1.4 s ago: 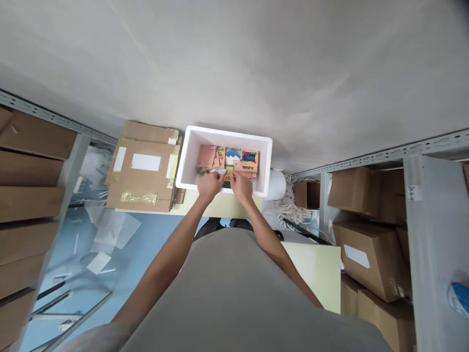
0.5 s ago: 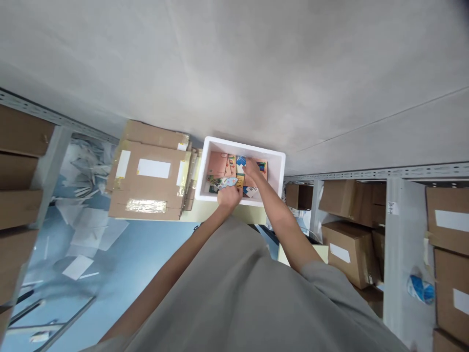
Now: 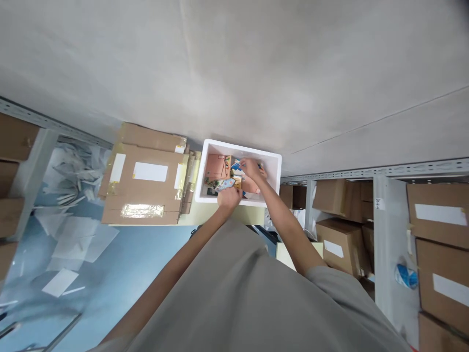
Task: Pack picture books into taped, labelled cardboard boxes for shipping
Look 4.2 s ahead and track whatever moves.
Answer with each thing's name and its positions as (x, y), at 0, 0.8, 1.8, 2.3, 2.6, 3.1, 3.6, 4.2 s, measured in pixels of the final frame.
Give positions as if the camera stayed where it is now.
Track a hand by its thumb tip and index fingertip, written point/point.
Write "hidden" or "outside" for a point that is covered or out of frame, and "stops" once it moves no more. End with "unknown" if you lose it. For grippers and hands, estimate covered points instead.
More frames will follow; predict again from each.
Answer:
blue and white paperback book: (237, 168) (308, 236) (366, 334) outside outside outside (363, 351) outside
left hand: (239, 189)/(234, 194) (247, 196)/(245, 192) outside/(369, 330) outside/(359, 343) outside/(356, 348) outside outside/(355, 344) outside/(367, 341)
right hand: (241, 167)/(240, 165) (333, 272)/(326, 267) outside outside outside outside outside outside

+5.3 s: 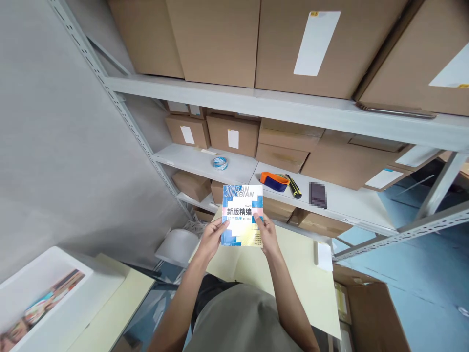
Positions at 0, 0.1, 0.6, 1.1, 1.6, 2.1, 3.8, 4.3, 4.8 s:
blue and white paperback book: (243, 215) (241, 216) (245, 220) (242, 235) (238, 225) (235, 228) (224, 221) stops
left hand: (231, 221)/(234, 218) (230, 222)/(232, 218) (234, 228)/(232, 217) (226, 228)/(228, 227) (220, 231)/(220, 219) (217, 232)/(217, 233) (212, 227)/(214, 223) (204, 236)/(204, 235) (193, 238)/(194, 240)
right hand: (256, 214)/(249, 210) (255, 214)/(253, 207) (250, 221)/(248, 220) (250, 236)/(246, 228) (253, 234)/(250, 220) (251, 236)/(249, 238) (223, 223)/(224, 227) (237, 245)/(240, 247) (224, 259)/(223, 260)

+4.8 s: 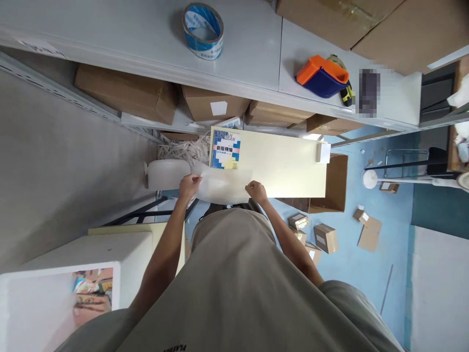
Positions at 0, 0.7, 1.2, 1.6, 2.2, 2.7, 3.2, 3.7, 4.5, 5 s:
blue and white paperback book: (226, 151) (226, 151) (226, 151) (226, 151) (226, 151) (228, 148) (274, 140) (293, 170) (288, 172) (287, 171)
translucent white foam wrapping sheet: (224, 184) (276, 174) (274, 175) (263, 177) (260, 176) (260, 176) (260, 176) (245, 177) stops
left hand: (201, 178)/(201, 178) (251, 174)/(244, 173) (273, 176)/(271, 172) (244, 185)/(235, 176) (230, 175)/(231, 172) (222, 149)/(218, 146) (266, 148)/(260, 146) (287, 171)/(283, 171) (282, 173)/(280, 171) (280, 172)/(278, 171)
right hand: (248, 187)/(247, 189) (321, 176)/(321, 178) (324, 175)/(322, 178) (314, 177)/(314, 179) (244, 179)/(234, 171) (243, 182)/(234, 171) (274, 177)/(270, 172) (305, 171)/(299, 173) (309, 173)/(308, 175) (310, 172)/(308, 174)

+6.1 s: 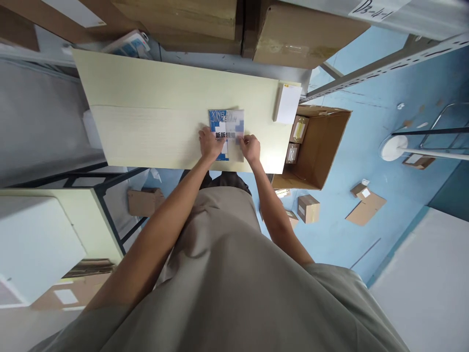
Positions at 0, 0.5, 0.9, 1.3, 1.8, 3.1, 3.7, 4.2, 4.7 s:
blue and white paperback book: (226, 134) (222, 131) (211, 136) (194, 134) (190, 136) (156, 133) (65, 126) (218, 130) (219, 136)
translucent white foam wrapping sheet: (169, 136) (163, 134) (156, 136) (156, 134) (160, 137) (151, 135) (74, 133) (190, 131) (204, 137)
left hand: (225, 138)/(214, 130) (229, 157)/(230, 147) (205, 159)/(204, 155) (182, 153)/(187, 154) (182, 155)/(180, 164) (135, 130)/(137, 129) (53, 120)/(66, 120) (203, 137)/(203, 128) (208, 131)/(208, 123)
right hand: (238, 135)/(240, 143) (228, 132)/(225, 131) (203, 89)/(216, 100) (175, 109)/(182, 109) (176, 113)/(181, 110) (160, 135)/(170, 133) (27, 128)/(37, 109) (225, 129)/(225, 130) unknown

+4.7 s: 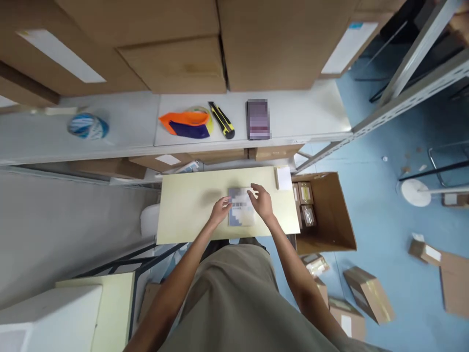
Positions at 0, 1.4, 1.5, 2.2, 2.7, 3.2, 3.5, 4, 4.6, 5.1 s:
translucent white foam wrapping sheet: (231, 208) (236, 208) (236, 208) (236, 208) (236, 208) (236, 208) (236, 208) (236, 208) (236, 208) (241, 207)
yellow and black utility knife: (222, 120) (245, 210) (244, 209) (228, 200) (226, 206) (229, 234) (236, 244) (239, 166) (220, 118) (228, 124)
left hand: (233, 204)/(232, 199) (236, 219)/(234, 202) (235, 218)/(232, 201) (220, 210)/(223, 194) (221, 209)/(224, 194) (225, 210)/(225, 196) (221, 210)/(225, 196) (223, 193)/(216, 173) (228, 186)/(221, 165) (231, 217)/(230, 213)

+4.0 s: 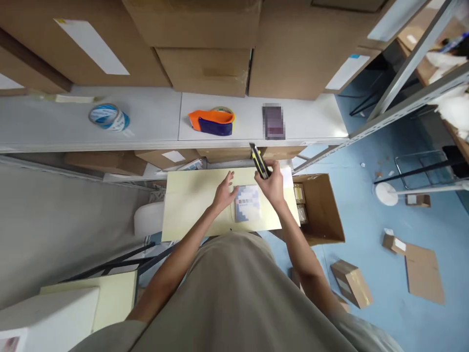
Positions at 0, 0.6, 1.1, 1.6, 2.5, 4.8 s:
blue and white paperback book: (247, 203) (247, 203) (248, 202) (243, 202) (178, 190) outside
translucent white foam wrapping sheet: (247, 204) (247, 204) (249, 202) (243, 203) (174, 190) outside
yellow and black utility knife: (259, 161) (243, 118) (249, 124) stops
left hand: (238, 187)/(233, 168) (248, 179)/(242, 160) (239, 212)/(237, 208) (242, 209)/(239, 206) (169, 195)/(171, 195) outside
right hand: (258, 173)/(263, 161) (247, 123)/(244, 119) (260, 200)/(260, 196) (245, 204)/(245, 201) (180, 190)/(184, 190) outside

